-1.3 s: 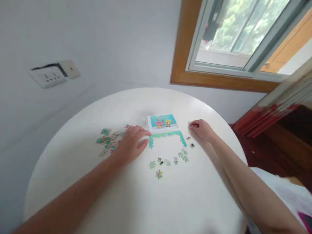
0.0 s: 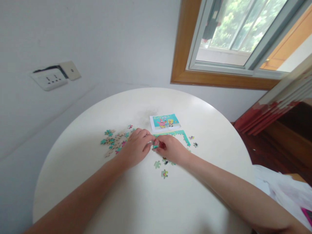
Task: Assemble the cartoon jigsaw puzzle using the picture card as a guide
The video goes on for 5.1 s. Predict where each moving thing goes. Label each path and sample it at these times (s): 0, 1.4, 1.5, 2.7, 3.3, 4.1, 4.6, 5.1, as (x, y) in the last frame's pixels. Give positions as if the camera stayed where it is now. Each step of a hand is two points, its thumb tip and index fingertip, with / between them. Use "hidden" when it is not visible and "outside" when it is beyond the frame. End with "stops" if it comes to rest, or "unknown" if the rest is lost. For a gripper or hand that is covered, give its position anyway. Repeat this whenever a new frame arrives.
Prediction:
right hand: (156, 150)/(156, 148) (159, 159)/(157, 150) (160, 159)/(157, 150) (170, 143)/(161, 139) (182, 147)/(173, 149) (186, 144)/(179, 147) (182, 154)/(179, 152) (176, 155)/(170, 156)

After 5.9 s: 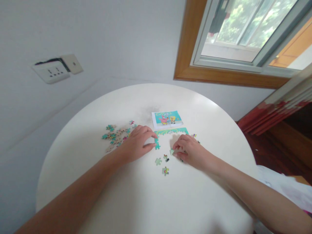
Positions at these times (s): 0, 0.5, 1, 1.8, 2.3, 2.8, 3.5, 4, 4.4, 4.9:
pale green edge puzzle piece: (172, 152) (168, 149) (166, 149) (159, 152) stops
left hand: (154, 144)/(156, 139) (154, 143)/(156, 139) (154, 144)/(156, 139) (154, 143)/(156, 139) (154, 143)/(156, 139) (154, 143)/(156, 139) (157, 149)/(156, 139) (154, 143)/(156, 139) stops
right hand: (176, 153)/(173, 151) (171, 151)/(168, 150) (171, 152)/(169, 149) (162, 155)/(160, 149) (162, 160)/(159, 154) (166, 158)/(159, 156) (184, 137)/(176, 136) (190, 130)/(182, 129) (198, 124)/(191, 123) (198, 132)/(194, 132)

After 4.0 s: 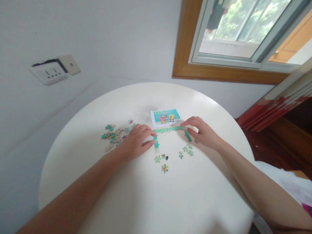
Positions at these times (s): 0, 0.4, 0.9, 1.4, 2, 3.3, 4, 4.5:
right hand: (188, 128)/(180, 127) (197, 121)/(190, 120) (197, 129)/(193, 130) (197, 131)/(194, 133) (198, 135)/(195, 136) (170, 160)/(165, 157) (167, 176)/(165, 166) (172, 161)/(167, 158)

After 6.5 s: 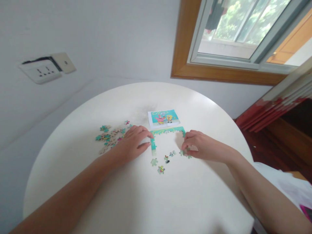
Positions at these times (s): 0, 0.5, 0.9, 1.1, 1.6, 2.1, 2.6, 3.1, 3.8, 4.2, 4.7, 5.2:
yellow and black puzzle piece: (167, 159) (167, 159) (167, 159) (167, 159) (167, 159) (167, 159) (167, 160) (167, 160) (167, 159) (167, 158) (166, 157) (165, 152)
light green puzzle piece: (154, 162) (154, 162) (154, 162) (154, 162) (154, 163) (162, 165) (167, 168) stops
left hand: (148, 143)/(152, 139) (148, 143)/(152, 139) (149, 143)/(153, 142) (149, 156)/(154, 153) (151, 164)/(153, 161) (155, 163)/(158, 161) (164, 164)/(163, 156) (167, 165)/(165, 156) (168, 163)/(167, 157) (168, 163)/(166, 156) (164, 160)/(165, 155) (164, 154)/(163, 151)
right hand: (188, 152)/(183, 154) (182, 146)/(178, 149) (181, 144)/(176, 147) (182, 143)/(177, 146) (182, 142)/(176, 146) (179, 151)/(173, 150) (177, 154)/(173, 151) (177, 153)/(174, 153) (193, 126)/(188, 128) (197, 141)/(193, 139) (200, 142)/(196, 143) (200, 141)/(195, 142)

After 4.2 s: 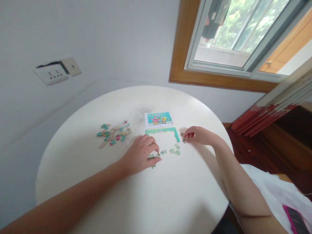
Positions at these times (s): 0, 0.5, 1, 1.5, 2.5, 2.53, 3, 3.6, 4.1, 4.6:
yellow and black puzzle piece: (159, 154) (158, 153) (158, 149) (159, 146) stops
green and black puzzle piece: (185, 140) (185, 141) (185, 140) (185, 140) (186, 142) (186, 142) (185, 144) (183, 145) (169, 142) (159, 140)
left hand: (159, 158)/(158, 153) (156, 156)/(157, 152) (156, 151)/(155, 148) (158, 148)/(157, 145) (156, 153)/(164, 154) (157, 154)/(164, 155) (152, 145)/(160, 145) (151, 143)/(158, 143) (153, 144)/(158, 143) (153, 144)/(154, 146)
right hand: (187, 141)/(184, 139) (190, 142)/(186, 143) (190, 141)/(186, 141) (190, 142)/(185, 140) (192, 142)/(187, 141) (192, 142)/(187, 141) (189, 145)/(190, 144) (185, 147)/(181, 143) (171, 141)/(167, 140) (165, 142)/(159, 141)

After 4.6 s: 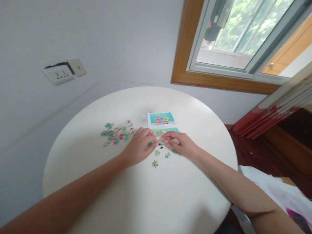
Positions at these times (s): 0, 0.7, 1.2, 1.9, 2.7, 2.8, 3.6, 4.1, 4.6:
green and black puzzle piece: (161, 139) (161, 147) (161, 147) (161, 147) (162, 146) stops
left hand: (156, 143)/(157, 145) (155, 145)/(155, 147) (154, 144)/(155, 142) (153, 143)/(156, 143) (148, 142)/(155, 144) (148, 143)/(155, 145) (156, 146)/(161, 145) (159, 147)/(161, 146) (159, 145)/(162, 145)
right hand: (168, 142)/(162, 140) (164, 149)/(161, 144) (164, 148)/(161, 144) (164, 148)/(161, 144) (173, 148)/(166, 147) (175, 148)/(167, 147) (178, 153)/(175, 151) (177, 152)/(176, 152) (172, 155)/(170, 155)

